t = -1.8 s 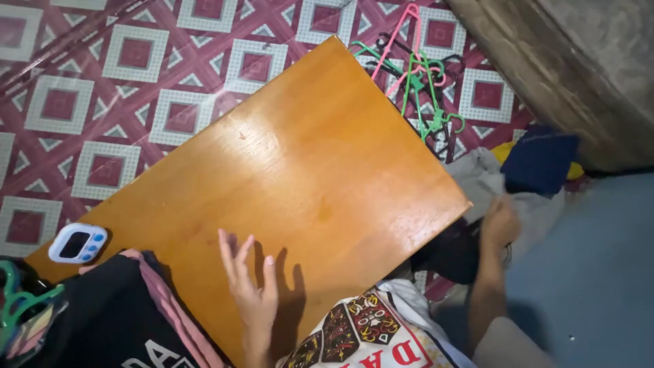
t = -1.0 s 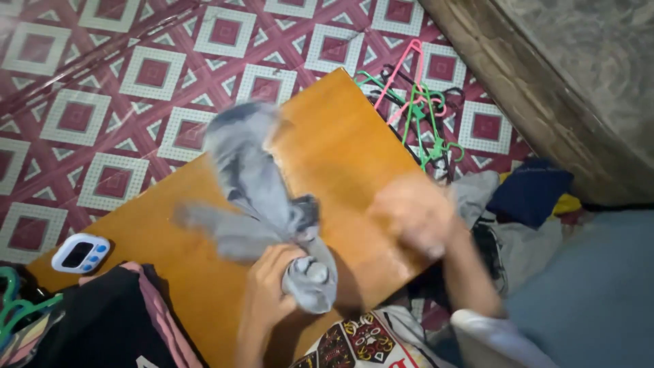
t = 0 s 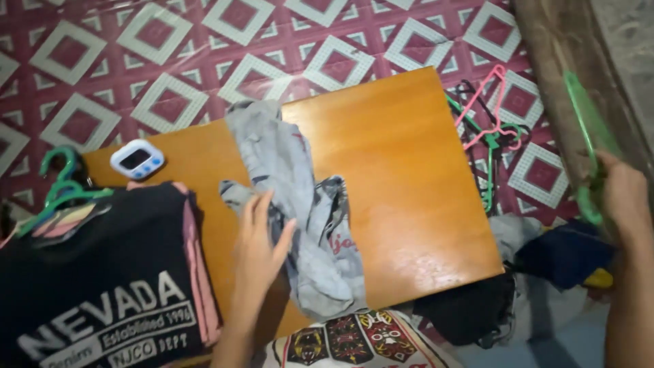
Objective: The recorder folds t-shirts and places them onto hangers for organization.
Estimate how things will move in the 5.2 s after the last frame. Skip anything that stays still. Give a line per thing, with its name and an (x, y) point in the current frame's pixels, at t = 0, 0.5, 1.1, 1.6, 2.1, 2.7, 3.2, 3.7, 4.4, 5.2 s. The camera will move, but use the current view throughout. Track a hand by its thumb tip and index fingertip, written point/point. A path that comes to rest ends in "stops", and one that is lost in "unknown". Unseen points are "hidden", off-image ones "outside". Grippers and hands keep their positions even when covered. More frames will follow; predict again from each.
grey t-shirt with bicycle print: (298, 210) (300, 225) (297, 218) (314, 224) (318, 153) (392, 77) (379, 290) (344, 256) (335, 231) (331, 237)
light green plastic hanger: (591, 148) (291, 168) (359, 130) (341, 209) (425, 124) (559, 144) (532, 242) (397, 94) (371, 144) (357, 166)
left hand: (292, 222)/(273, 193) (275, 196)/(272, 183) (209, 184)/(208, 147) (274, 239)/(288, 229) (211, 59)/(197, 25) (241, 115)/(254, 89) (268, 307)/(274, 285) (295, 174)/(290, 182) (239, 160)/(241, 156) (244, 186)/(234, 173)
right hand: (598, 166)/(591, 169) (301, 159)/(302, 114) (366, 122)/(355, 118) (325, 252)/(338, 186) (419, 155)/(428, 131) (586, 85)/(587, 59) (525, 243)/(514, 231) (467, 89)/(443, 110) (419, 117)/(415, 121) (401, 136)/(398, 136)

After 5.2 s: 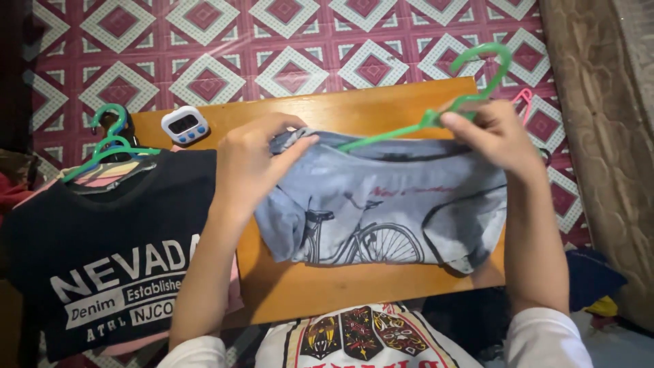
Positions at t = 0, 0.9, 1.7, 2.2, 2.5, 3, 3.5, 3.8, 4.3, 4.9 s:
grey t-shirt with bicycle print: (380, 204) (402, 187) (365, 199) (362, 195) (373, 180) (366, 181) (373, 175) (375, 172) (372, 184) (372, 190)
light green plastic hanger: (429, 128) (424, 35) (380, 70) (362, 69) (361, 55) (368, 61) stops
left hand: (310, 141)/(302, 129) (317, 273)/(329, 267) (344, 200)/(346, 192) (332, 121)/(304, 93) (339, 114)/(309, 87) (300, 139)/(281, 110) (252, 81)/(251, 73) (365, 161)/(357, 133) (295, 207)/(272, 200) (273, 229)/(272, 223)
right hand: (456, 117)/(450, 119) outside (394, 50)/(408, 41) (381, 70)/(380, 43) (368, 49)/(368, 17) (449, 131)/(460, 108) (504, 110)/(502, 115) (388, 148)/(393, 120) (473, 211)/(497, 216) (495, 238)/(489, 234)

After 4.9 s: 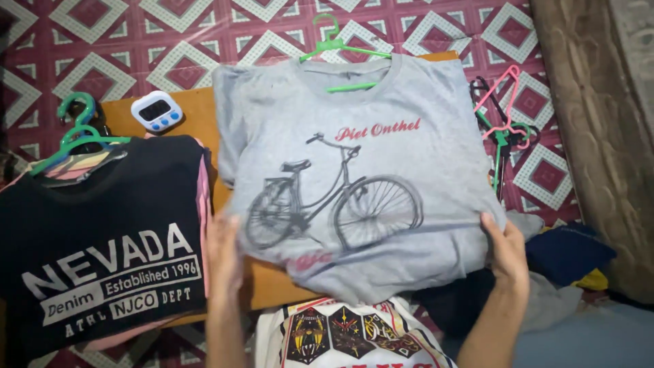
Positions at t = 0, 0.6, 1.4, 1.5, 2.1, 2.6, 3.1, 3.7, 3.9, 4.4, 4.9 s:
grey t-shirt with bicycle print: (358, 179) (359, 202) (362, 180) (361, 170) (357, 174) (350, 171) (357, 170) (368, 171) (368, 171) (360, 158) (364, 157)
light green plastic hanger: (339, 56) (339, 56) (339, 56) (339, 56) (340, 35) (353, 18) (358, 23) stops
left hand: (257, 223)/(257, 217) (247, 285)/(229, 238) (316, 127)/(304, 106) (315, 116)/(306, 94) (287, 42)/(276, 25) (289, 54)/(281, 42) (289, 118)/(267, 93) (344, 177)/(333, 149) (303, 164)/(280, 136) (338, 138)/(321, 107) (332, 216)/(317, 183)
right hand: (484, 222)/(479, 219) (518, 283)/(521, 248) (410, 127)/(420, 108) (408, 110)/(421, 93) (355, 40)/(362, 27) (377, 30)/(381, 27) (400, 118)/(410, 96) (381, 174)/(389, 149) (427, 171)/(445, 147) (357, 134)/(367, 105) (396, 188)/(406, 165)

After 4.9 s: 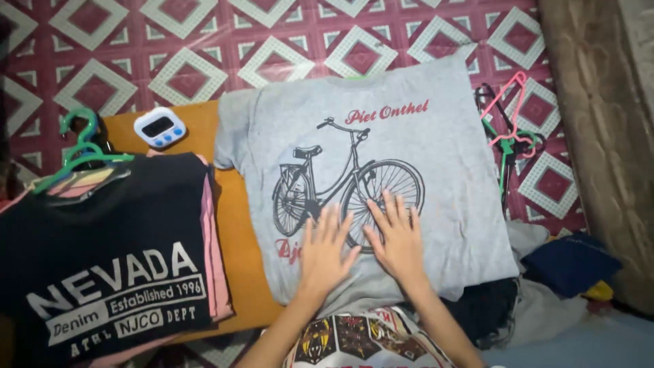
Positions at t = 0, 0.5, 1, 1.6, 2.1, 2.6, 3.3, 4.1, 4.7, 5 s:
grey t-shirt with bicycle print: (373, 184) (373, 196) (380, 204) (451, 146) (467, 164) (367, 190) (354, 179) (371, 189) (374, 192) (362, 197)
light green plastic hanger: (356, 78) (356, 78) (356, 78) (472, 8) (326, 72) (246, 170) (226, 170) (201, 181) (205, 192) (205, 192)
left hand: (339, 244)/(325, 211) (342, 242)/(330, 208) (312, 85)/(289, 75) outside (334, 9)/outside (221, 112)/(258, 131) (136, 162)/(170, 147) (120, 181)/(109, 162) (330, 204)/(319, 178) (321, 184)/(297, 157)
right hand: (405, 215)/(415, 192) (398, 222)/(412, 195) (495, 157)/(467, 167) outside (542, 297)/(522, 284) (392, 301)/(381, 305) (457, 164)/(463, 145) (570, 286)/(566, 286) (372, 211)/(372, 190) (427, 164)/(437, 146)

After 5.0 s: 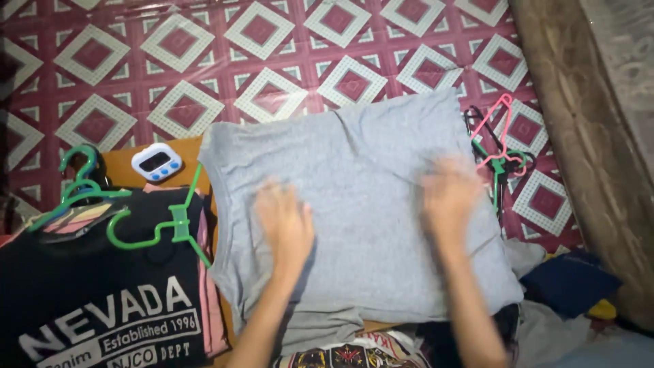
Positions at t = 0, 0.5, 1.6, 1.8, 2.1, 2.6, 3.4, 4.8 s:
grey t-shirt with bicycle print: (353, 215) (347, 211) (361, 208) (355, 208) (356, 213) (372, 215) (352, 195) (354, 201)
left hand: (312, 202)/(288, 177) (297, 154)/(274, 133) (346, 199)/(326, 171) (308, 227)/(285, 199) (287, 357)/(293, 330) outside/(286, 365) (273, 302)/(247, 274) (261, 244)/(243, 236)
right hand: (415, 180)/(425, 162) (467, 96)/(476, 95) (382, 206)/(389, 181) (460, 219)/(477, 199) (504, 282)/(501, 281) (564, 294)/(563, 294) (515, 216)/(507, 218) (340, 219)/(353, 204)

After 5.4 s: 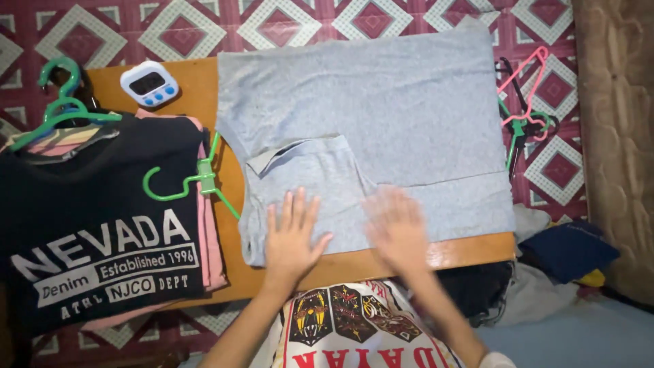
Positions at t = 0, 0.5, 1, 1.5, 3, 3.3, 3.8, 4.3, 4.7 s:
grey t-shirt with bicycle print: (368, 143) (364, 144) (368, 148) (365, 142) (369, 168) (367, 174) (360, 181) (370, 171) (370, 197)
left hand: (327, 232)/(313, 198) (309, 237)/(294, 199) (269, 175)/(264, 158) (267, 245)/(274, 233) (334, 258)/(329, 220) (301, 193)/(276, 142) (270, 60)/(250, 62) (255, 73)/(258, 64) (259, 196)/(278, 175)
right hand: (380, 223)/(385, 193) (495, 192)/(508, 184) (351, 166)/(358, 154) (364, 207)/(363, 196) (433, 205)/(448, 182) (473, 125)/(478, 108) (456, 54)/(453, 31) (486, 74)/(492, 64) (511, 116)/(512, 106)

